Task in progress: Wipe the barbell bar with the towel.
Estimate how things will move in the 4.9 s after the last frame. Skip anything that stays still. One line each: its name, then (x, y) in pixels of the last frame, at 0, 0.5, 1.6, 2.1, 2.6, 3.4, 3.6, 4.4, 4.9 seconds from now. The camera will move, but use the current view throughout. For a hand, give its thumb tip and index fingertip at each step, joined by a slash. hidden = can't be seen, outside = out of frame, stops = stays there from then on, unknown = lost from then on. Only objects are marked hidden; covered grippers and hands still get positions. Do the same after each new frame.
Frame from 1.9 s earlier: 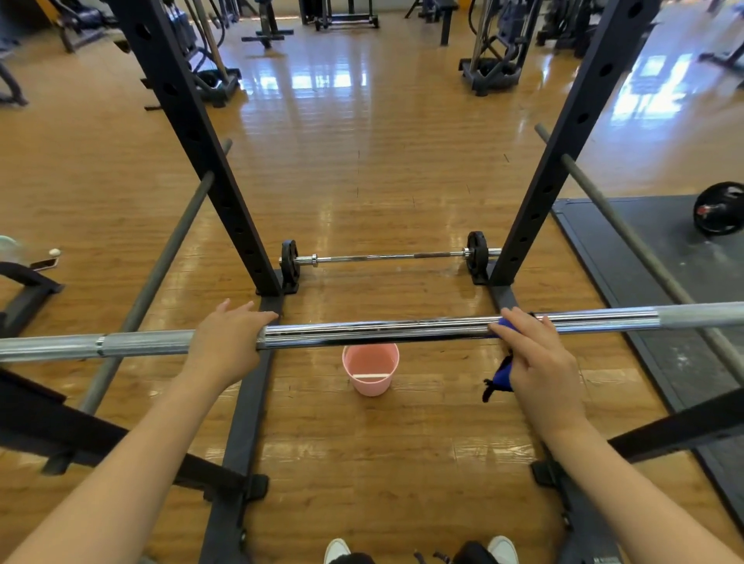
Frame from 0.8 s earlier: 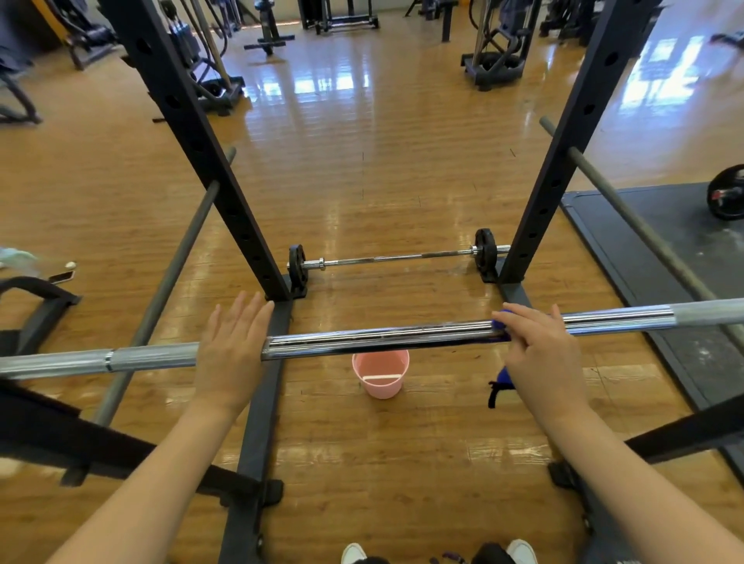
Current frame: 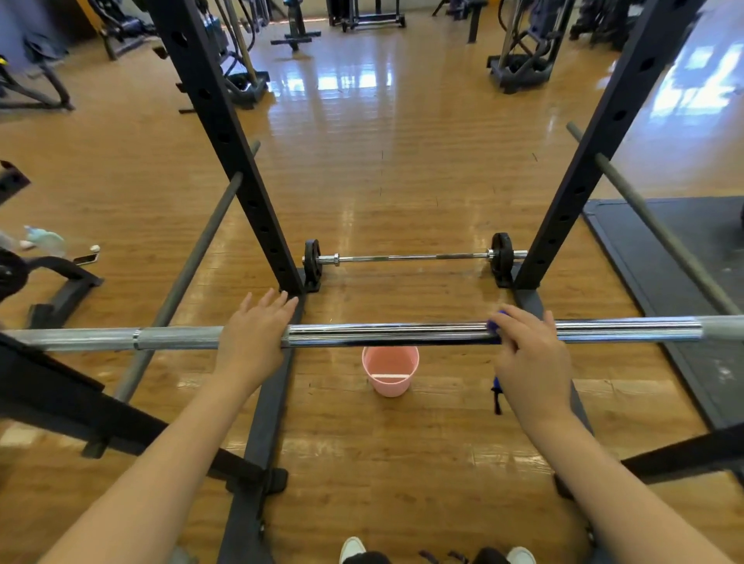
small blue towel: (498, 355) (486, 329) (449, 361) (468, 360) (486, 356) (498, 357) (458, 348) (504, 350) (491, 340)
left hand: (272, 332)/(295, 283) (271, 337)/(291, 299) (276, 334)/(294, 294) (283, 338)/(303, 287) (281, 334)/(290, 288) (277, 337)/(287, 294) (276, 337)/(286, 295) (282, 330)/(282, 303) (283, 330)/(282, 303)
right hand: (507, 335)/(491, 320) (494, 326)/(483, 312) (464, 347)/(446, 323) (479, 344)/(457, 321) (500, 337)/(485, 318) (510, 337)/(498, 319) (469, 336)/(456, 318) (511, 338)/(505, 322) (505, 338)/(493, 309)

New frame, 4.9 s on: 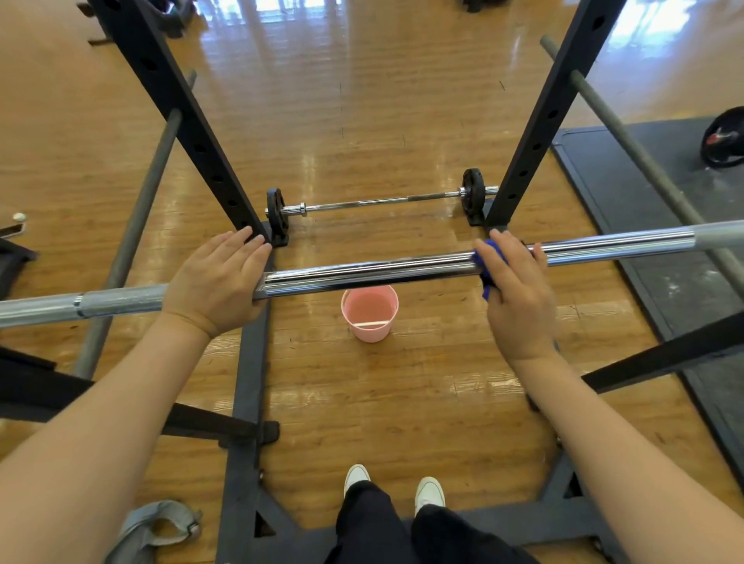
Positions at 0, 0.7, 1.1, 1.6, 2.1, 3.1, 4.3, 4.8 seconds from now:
small blue towel: (487, 269) (476, 262) (465, 262) (442, 264) (395, 272) (369, 280) (386, 297) (338, 290)
left hand: (257, 280)/(251, 250) (259, 276)/(248, 249) (259, 270)/(253, 249) (259, 272)/(254, 254) (260, 280)/(257, 258) (256, 281)/(260, 253) (277, 294)/(279, 234) (280, 285)/(275, 232)
right hand: (501, 266)/(488, 235) (488, 269)/(474, 240) (482, 281)/(466, 241) (457, 285)/(439, 251) (407, 287)/(386, 256) (375, 296)/(354, 263) (400, 296)/(382, 263) (347, 286)/(335, 264)

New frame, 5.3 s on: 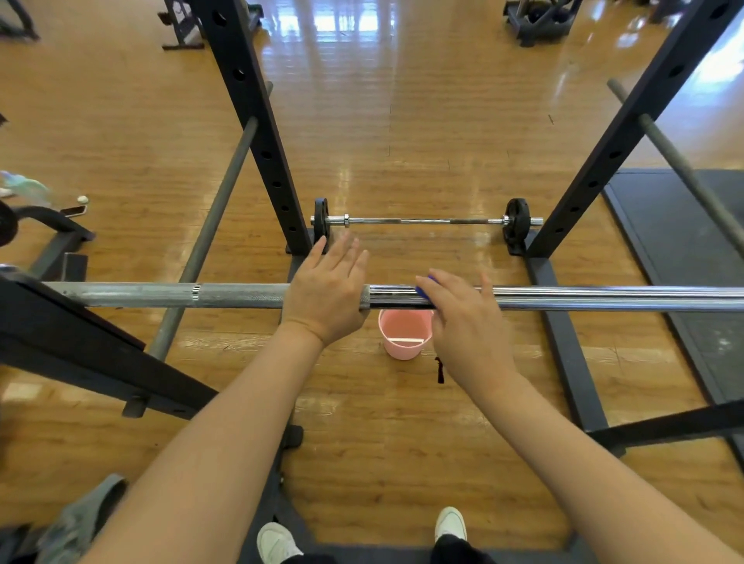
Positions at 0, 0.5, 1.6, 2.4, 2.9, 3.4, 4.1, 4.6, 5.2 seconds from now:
small blue towel: (430, 299) (390, 298) (388, 297) (444, 299) (375, 304) (378, 312) (422, 297) (383, 295) (397, 292)
left hand: (358, 308)/(354, 258) (359, 301)/(351, 267) (366, 289)/(350, 288) (342, 288)/(360, 254) (342, 299)/(383, 251) (347, 295)/(378, 248) (349, 296)/(375, 256) (354, 297)/(378, 261) (353, 292)/(380, 243)
right hand: (437, 304)/(423, 283) (401, 308)/(381, 285) (402, 309)/(383, 285) (462, 307)/(441, 283) (387, 323)/(373, 283) (390, 309)/(377, 282) (435, 308)/(422, 286) (389, 324)/(377, 281) (402, 309)/(399, 285)

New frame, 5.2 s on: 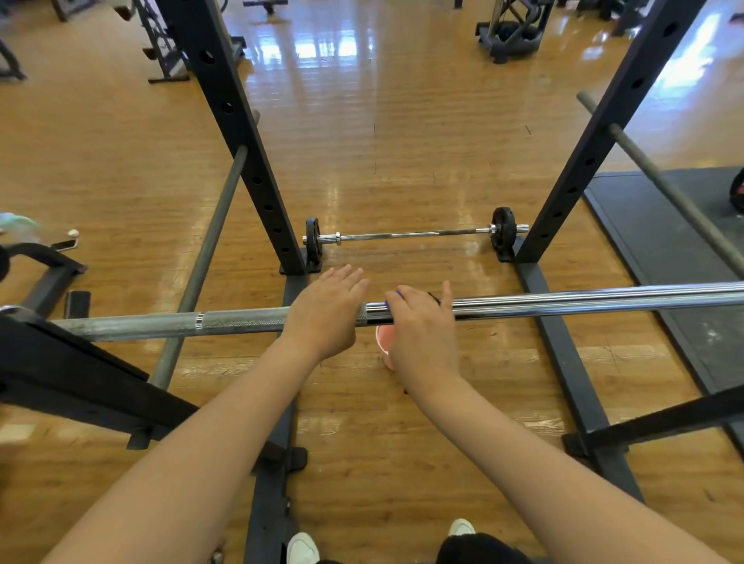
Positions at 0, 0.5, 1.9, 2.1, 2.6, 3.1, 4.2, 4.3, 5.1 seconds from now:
small blue towel: (392, 308) (459, 309) hidden (440, 304) (508, 302) (636, 316) (499, 299) (456, 302) (419, 321)
left hand: (350, 310)/(373, 262) (338, 335)/(348, 282) (362, 312)/(377, 267) (359, 311)/(377, 268) (366, 310)/(374, 284) (382, 322)/(391, 275) (397, 344)/(399, 270) (355, 344)/(355, 272) (332, 310)/(357, 258)
right hand: (398, 323)/(394, 301) (476, 334)/(457, 299) (387, 334)/(376, 301) (449, 332)/(437, 296) (521, 320)/(509, 292) (653, 312)/(639, 284) (518, 313)/(502, 289) (469, 317)/(455, 292) (430, 322)/(418, 294)

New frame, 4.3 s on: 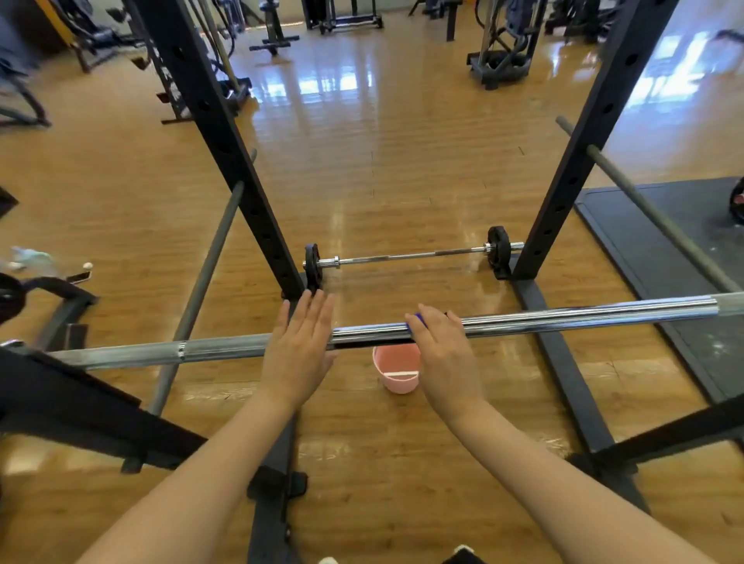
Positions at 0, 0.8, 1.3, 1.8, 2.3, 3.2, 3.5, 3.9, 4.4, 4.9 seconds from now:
small blue towel: (416, 324) (383, 344) (370, 336) (554, 330) (668, 323) (322, 343) (211, 384) (126, 421) outside outside
left hand: (328, 367)/(325, 299) (305, 336)/(327, 286) (314, 344)/(323, 289) (354, 356)/(350, 308) (354, 349)/(347, 308) (243, 398)/(238, 334) (186, 423)/(178, 359) (99, 456)/(89, 402) outside outside
right hand: (427, 338)/(416, 315) (393, 344)/(382, 318) (380, 359)/(361, 324) (570, 340)/(553, 304) (687, 322)/(674, 296) (318, 352)/(319, 329) (224, 394)/(203, 365) (144, 430)/(100, 392) outside outside

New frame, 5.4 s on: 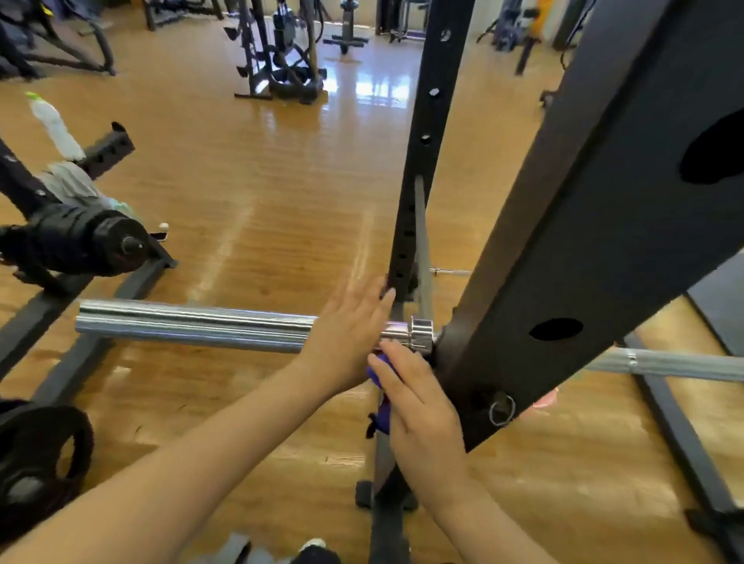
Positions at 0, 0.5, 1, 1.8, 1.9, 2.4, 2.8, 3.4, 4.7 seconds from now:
small blue towel: (381, 384) (387, 373) (405, 342) (400, 318) (396, 337) (390, 371) (390, 336) (387, 359) (383, 353)
left hand: (378, 335)/(393, 278) (374, 349)/(405, 287) (380, 341)/(408, 285) (387, 338)/(409, 282) (381, 337)/(408, 284) (339, 360)/(357, 280) (262, 372)/(268, 289) (252, 333)/(263, 288) (254, 325)/(265, 287)
right hand: (388, 380)/(374, 343) (400, 396)/(405, 344) (406, 378)/(419, 328) (400, 326)/(411, 301) (397, 350)/(408, 321) (400, 371)/(410, 341) (397, 334)/(400, 308) (397, 358)/(401, 327) (395, 351)/(397, 318)

